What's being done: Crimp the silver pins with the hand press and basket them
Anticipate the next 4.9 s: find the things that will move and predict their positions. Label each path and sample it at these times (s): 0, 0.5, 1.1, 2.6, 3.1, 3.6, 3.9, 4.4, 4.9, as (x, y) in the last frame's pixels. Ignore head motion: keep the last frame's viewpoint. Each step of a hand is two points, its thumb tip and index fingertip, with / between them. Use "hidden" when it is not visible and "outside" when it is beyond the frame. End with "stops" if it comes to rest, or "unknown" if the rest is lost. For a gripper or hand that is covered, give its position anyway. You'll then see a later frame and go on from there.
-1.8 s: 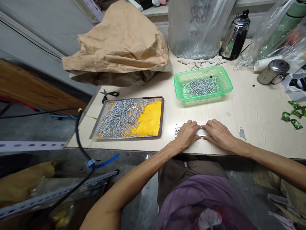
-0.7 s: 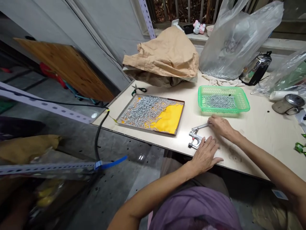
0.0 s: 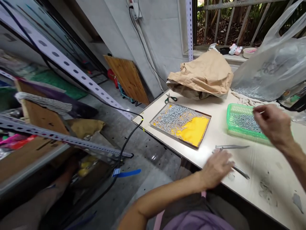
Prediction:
silver hand press pliers: (227, 155) (224, 157) (223, 157) (222, 159) (223, 157) (223, 158) (223, 159) (235, 166) (233, 167)
small silver pin: hidden hidden (191, 130) (214, 163) (213, 162) (213, 164) (212, 164) hidden hidden
left hand: (230, 168)/(230, 162) (184, 127)/(185, 130) (191, 132)/(193, 133) (215, 163)/(212, 163) (214, 162)/(212, 164) (213, 163)/(212, 165) (215, 163)/(211, 165) (234, 173)/(238, 160) (231, 169)/(231, 166)
right hand: (251, 113)/(248, 114) (232, 163)/(227, 158) (233, 166)/(232, 171) (237, 167)/(231, 169) (231, 170)/(234, 144) (234, 170)/(233, 148) (236, 169)/(234, 155) (235, 174)/(236, 152) (240, 171)/(240, 170)

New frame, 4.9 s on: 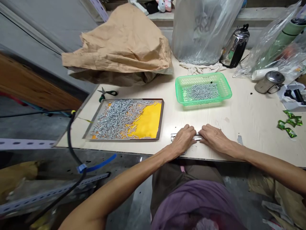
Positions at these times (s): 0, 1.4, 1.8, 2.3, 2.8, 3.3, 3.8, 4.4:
silver hand press pliers: (195, 137) (188, 129) (185, 133) (184, 133) (186, 134) (189, 135) (189, 139) (189, 139)
small silver pin: hidden hidden hidden hidden (177, 135) (181, 144) (181, 148) (181, 149)
left hand: (194, 140)/(194, 138) (204, 149)/(204, 144) (174, 124)/(178, 122) (153, 102)/(156, 105) (176, 137)/(177, 137) (182, 143)/(180, 145) (186, 149)/(179, 152) (183, 148)/(179, 152)
right hand: (201, 138)/(201, 137) (175, 139)/(177, 140) (187, 79)/(187, 80) (193, 139)/(189, 137) (199, 137)/(198, 141) (203, 139)/(201, 143) (197, 144)/(196, 132) (201, 141)/(195, 127)

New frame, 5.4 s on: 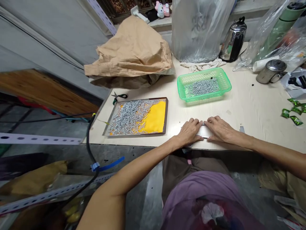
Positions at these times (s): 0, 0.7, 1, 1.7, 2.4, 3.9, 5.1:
silver hand press pliers: (201, 131) (196, 127) (191, 126) (193, 124) (186, 127) (192, 130) (194, 132)
small silver pin: hidden hidden hidden hidden hidden (185, 136) (187, 142)
left hand: (201, 138)/(202, 123) (201, 131)/(203, 124) (213, 141)/(212, 134) (216, 145)/(212, 135) (164, 102)/(166, 101) (185, 133)/(184, 135) (188, 140)/(185, 143)
right hand: (208, 138)/(205, 127) (207, 131)/(206, 121) (207, 113)/(208, 115) (175, 127)/(176, 129) (202, 117)/(193, 117) (202, 132)/(202, 135) (205, 137)/(198, 117)

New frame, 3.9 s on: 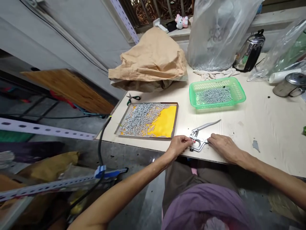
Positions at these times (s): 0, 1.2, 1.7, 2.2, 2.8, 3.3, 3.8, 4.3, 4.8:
silver hand press pliers: (201, 138) (203, 140) (202, 141) (209, 139) (210, 138) (206, 133) (199, 135) (202, 136) (199, 135)
small silver pin: (193, 143) (194, 149) (194, 149) hidden hidden hidden (194, 141) (185, 134) hidden
left hand: (194, 140)/(192, 143) (196, 148)/(193, 151) (197, 147)/(193, 152) (211, 145)/(213, 130) (212, 142)/(212, 137) (212, 137)/(214, 132) (222, 150)/(220, 139) (223, 154)/(220, 145) (167, 106)/(168, 107)
right hand: (211, 141)/(210, 145) (213, 147)/(207, 125) (214, 143)/(215, 134) (216, 149)/(213, 133) (216, 140)/(216, 137) (216, 138)/(215, 129) (209, 122)/(207, 122) (185, 131)/(184, 134) (214, 107)/(211, 101)

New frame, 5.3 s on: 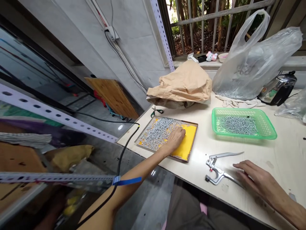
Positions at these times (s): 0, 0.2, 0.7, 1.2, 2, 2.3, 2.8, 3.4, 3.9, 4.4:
silver hand press pliers: (219, 169) (219, 168) (219, 168) (218, 168) (218, 170) (217, 171) (217, 172) (225, 171) (224, 170) (224, 166)
small silver pin: hidden hidden (209, 170) (209, 176) (209, 179) (209, 179) (208, 180) hidden hidden hidden
left hand: (183, 133)/(183, 135) (180, 139)/(181, 142) (208, 171)/(208, 171) (212, 177)/(206, 179) (214, 184)/(205, 181) (216, 185)/(205, 182) (212, 180)/(204, 184) (224, 181)/(230, 163) (229, 177)/(229, 171) (228, 169)/(230, 164)
right hand: (239, 170)/(231, 167) (230, 177)/(225, 174) (232, 176)/(231, 181) (233, 178)/(230, 182) (231, 181)/(229, 181) (229, 185)/(224, 153) (232, 178)/(225, 160) (236, 186)/(232, 164) (236, 173)/(234, 173) (235, 168)/(233, 164)

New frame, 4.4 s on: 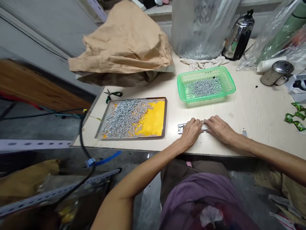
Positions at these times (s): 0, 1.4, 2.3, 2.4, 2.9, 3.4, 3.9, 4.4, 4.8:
silver hand press pliers: (198, 128) (191, 127) (192, 129) (193, 133) (193, 133) (193, 134) (192, 134) (196, 131) (200, 131)
small silver pin: hidden hidden (183, 128) (184, 135) (186, 141) (186, 143) (186, 144) hidden hidden
left hand: (201, 130)/(202, 125) (158, 103)/(160, 105) (184, 129)/(182, 131) (187, 134)/(184, 136) (186, 139)/(186, 144) (188, 142)/(186, 146) (188, 142)/(186, 146) (198, 139)/(196, 127) (202, 138)/(202, 125)
right hand: (206, 127)/(205, 125) (201, 70)/(200, 64) (203, 132)/(203, 134) (205, 133)/(204, 135) (209, 135)/(207, 139) (203, 139)/(200, 125) (203, 139)/(196, 119) (204, 136)/(202, 127) (207, 135)/(204, 126)

